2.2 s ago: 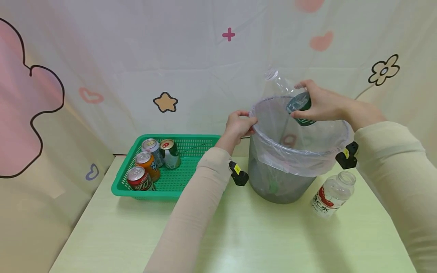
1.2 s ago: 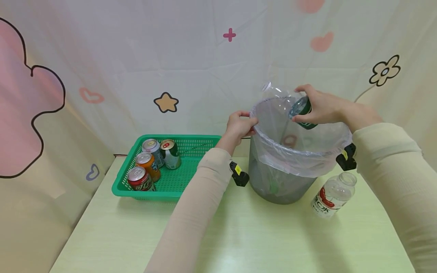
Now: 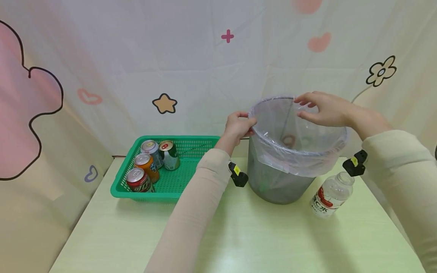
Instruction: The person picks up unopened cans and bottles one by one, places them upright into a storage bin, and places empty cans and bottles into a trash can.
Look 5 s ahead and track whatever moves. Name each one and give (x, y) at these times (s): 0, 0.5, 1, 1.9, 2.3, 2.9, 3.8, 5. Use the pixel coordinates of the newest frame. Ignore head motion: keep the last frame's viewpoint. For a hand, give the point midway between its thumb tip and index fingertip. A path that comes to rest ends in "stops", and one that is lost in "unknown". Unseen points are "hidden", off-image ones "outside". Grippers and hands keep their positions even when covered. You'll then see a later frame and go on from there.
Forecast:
right hand: (292, 111) (295, 112) (300, 116) (320, 121) (329, 124) (341, 126) (346, 144) (342, 167)

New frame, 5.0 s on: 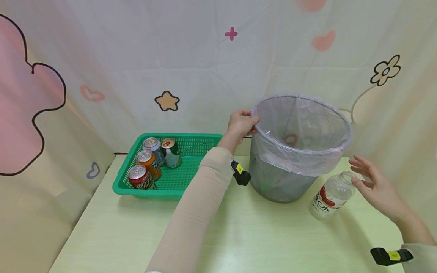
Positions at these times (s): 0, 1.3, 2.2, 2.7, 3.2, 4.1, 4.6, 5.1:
clear plastic bottle with red and white label: (333, 196) (333, 195) (333, 194) (333, 194) (334, 194) (342, 191) (346, 187) (352, 181)
right hand: (345, 166) (337, 184) (331, 187) (330, 186) (330, 187) (338, 181) (343, 178) (348, 171)

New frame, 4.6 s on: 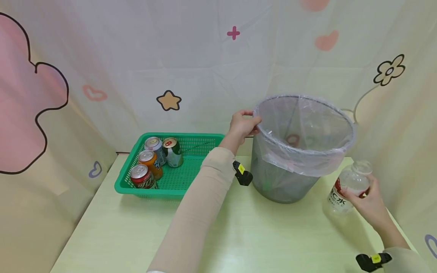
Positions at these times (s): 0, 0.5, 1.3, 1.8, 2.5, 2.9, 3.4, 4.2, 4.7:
clear plastic bottle with red and white label: (349, 187) (355, 181) (368, 162) (374, 150) (381, 134) (386, 126) (391, 114) (390, 89) (376, 81)
right hand: (345, 179) (351, 172) (364, 154) (369, 143) (373, 127) (377, 120) (383, 106) (382, 81) (368, 76)

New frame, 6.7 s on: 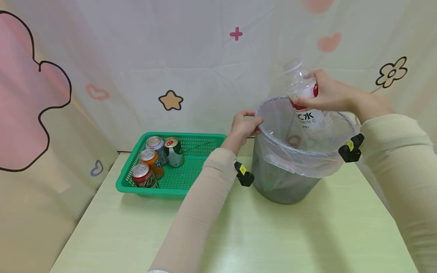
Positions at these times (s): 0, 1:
right hand: (297, 91) (300, 100)

